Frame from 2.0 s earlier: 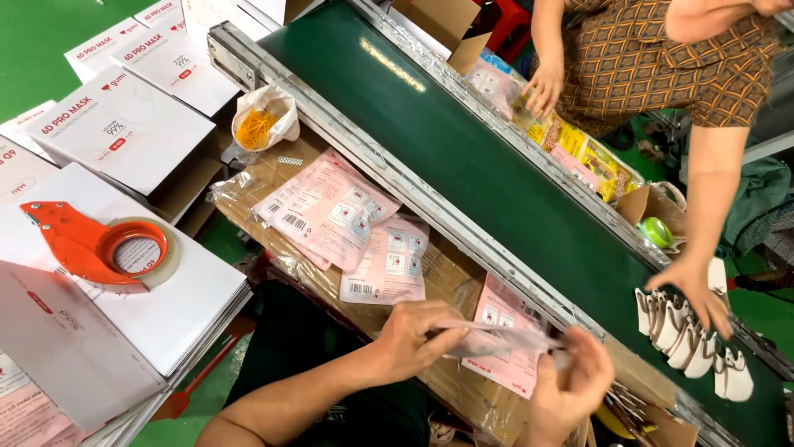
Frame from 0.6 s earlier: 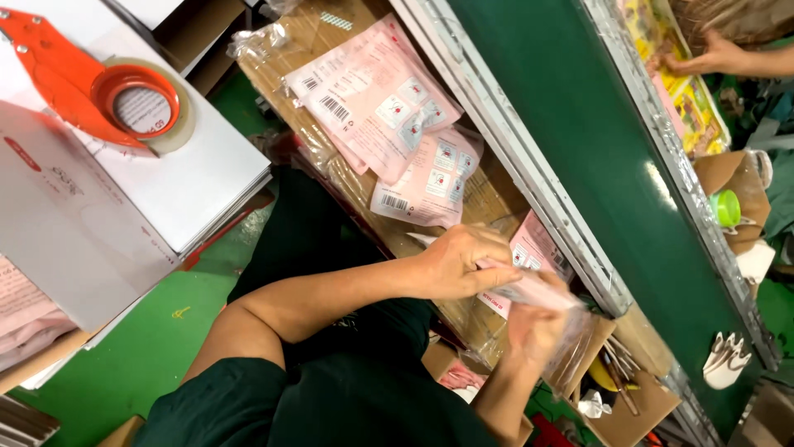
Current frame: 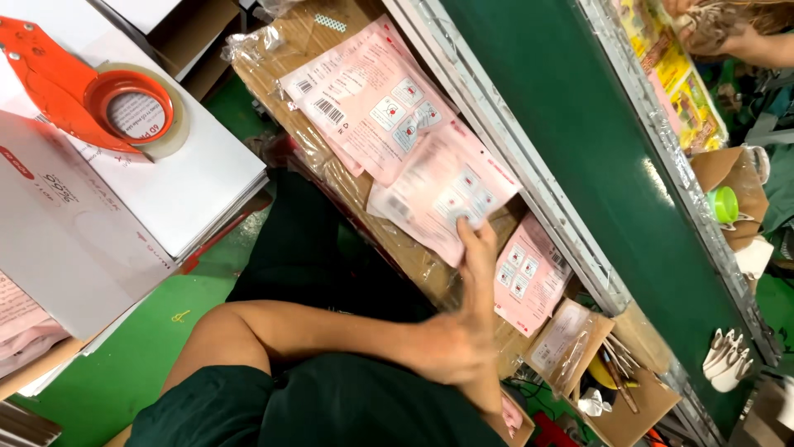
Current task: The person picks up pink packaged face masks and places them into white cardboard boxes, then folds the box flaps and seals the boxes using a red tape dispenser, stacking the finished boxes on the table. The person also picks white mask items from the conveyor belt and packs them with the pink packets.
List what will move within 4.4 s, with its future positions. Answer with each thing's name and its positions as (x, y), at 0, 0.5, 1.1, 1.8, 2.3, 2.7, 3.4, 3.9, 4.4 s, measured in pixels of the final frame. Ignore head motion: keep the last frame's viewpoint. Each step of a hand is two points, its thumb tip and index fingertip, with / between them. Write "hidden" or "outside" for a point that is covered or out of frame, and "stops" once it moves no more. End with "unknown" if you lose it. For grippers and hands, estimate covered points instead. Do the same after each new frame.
pink mask packet: (447, 192) (454, 176) stops
bunch of white masks: (727, 360) (727, 360) (727, 360) (727, 360) (727, 360) (727, 360) (686, 291) (684, 275) (565, 296)
left hand: (474, 374)/(482, 358) (426, 334)/(423, 330) (420, 343)/(414, 337) (441, 338)/(445, 337) (442, 345)/(438, 341) (432, 342)/(431, 343) (458, 353)/(469, 347) (488, 312)/(505, 292) (545, 311)/(589, 323)
right hand: (470, 232)/(469, 232) (477, 220)/(479, 207) (483, 217)/(482, 204) (484, 221)/(484, 208) (492, 221)/(490, 208) (581, 259)/(577, 248) (690, 301)/(732, 327) (669, 276)/(685, 262) (567, 333)/(572, 311)

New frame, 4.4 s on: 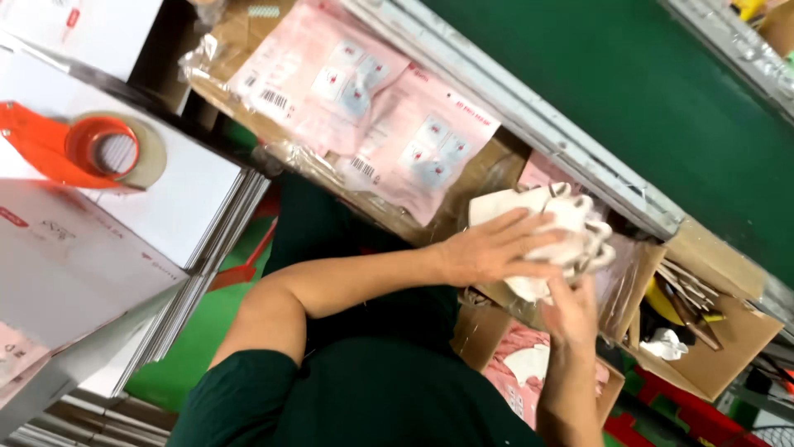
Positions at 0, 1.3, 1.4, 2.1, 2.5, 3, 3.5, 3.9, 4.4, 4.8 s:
pink mask packet: (542, 174) (559, 205) (557, 209) (551, 187) (564, 190) (517, 223) (520, 212) (464, 238) (450, 258) (446, 269)
bunch of white masks: (546, 236) (643, 318) (651, 325) (566, 261) hidden hidden hidden hidden hidden hidden
left hand: (515, 261)/(558, 265) (525, 258)/(529, 235) (528, 260)/(531, 238) (507, 283)/(509, 276) (479, 276)/(489, 202) (506, 296)/(504, 239) (480, 307)/(487, 276) (406, 273)/(409, 266) (402, 282)/(402, 282) (410, 294)/(408, 286)
right hand: (555, 275)/(567, 247) (662, 330)/(671, 318) (665, 329)/(675, 316) (574, 232)/(595, 213) (590, 249)/(625, 213) (473, 266)/(482, 202) (530, 244)/(532, 215) (486, 256)/(497, 236) (514, 234)/(510, 236) (500, 250)/(493, 252)

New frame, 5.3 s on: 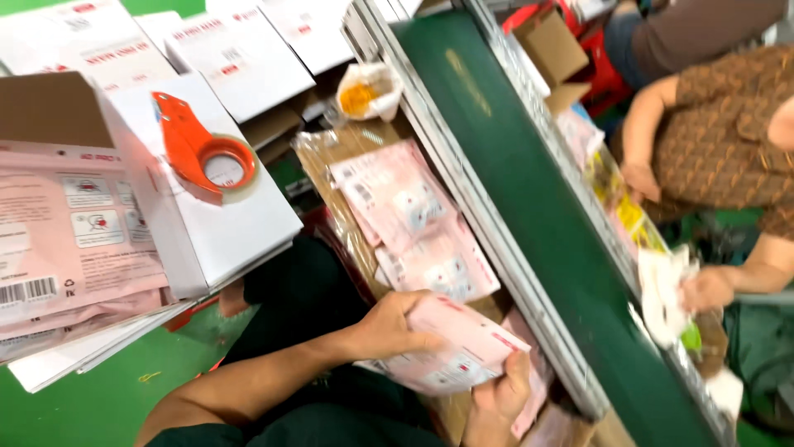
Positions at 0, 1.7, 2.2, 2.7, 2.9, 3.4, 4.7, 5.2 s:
red tape dispenser: (200, 151) (200, 151) (200, 151) (200, 151) (200, 151) (200, 151) (200, 151) (188, 108)
white cardboard box: (93, 205) (22, 193) (40, 195) (31, 181) (89, 154) (80, 181) (46, 212) (93, 198)
pink mask packet: (440, 264) hidden (53, 89) hidden hidden hidden hidden hidden
pink mask packet: (453, 345) hidden (182, 86) outside (53, 154) (14, 133) outside hidden
pile of pink mask packets: (393, 192) outside outside hidden hidden hidden hidden hidden
left hand: (439, 337)/(445, 316) outside outside outside (55, 206)/(95, 145) (25, 200)/(74, 171) outside outside

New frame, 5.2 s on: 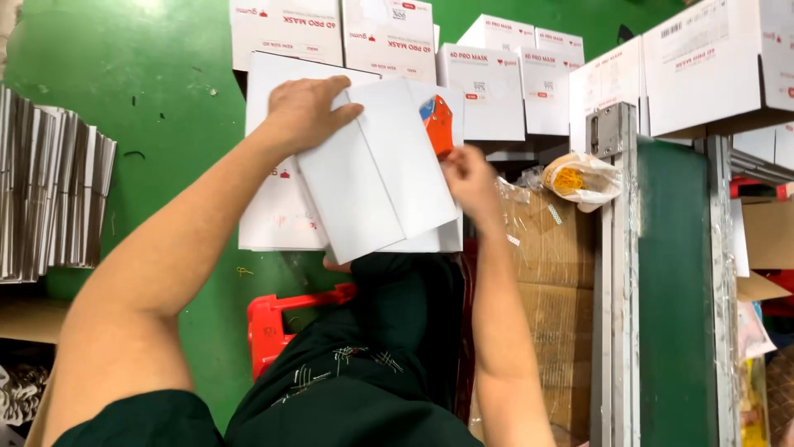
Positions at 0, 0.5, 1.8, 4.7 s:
red tape dispenser: (438, 128) (478, 133) (412, 188) (415, 196)
white cardboard box: (372, 170) (369, 178) (348, 210) (311, 37)
left hand: (357, 108)/(345, 82) (358, 119)/(340, 112) (395, 102)/(389, 112) outside
right hand: (451, 162)/(454, 147) (501, 154)/(491, 140) (438, 228)/(427, 197) (396, 226)/(413, 211)

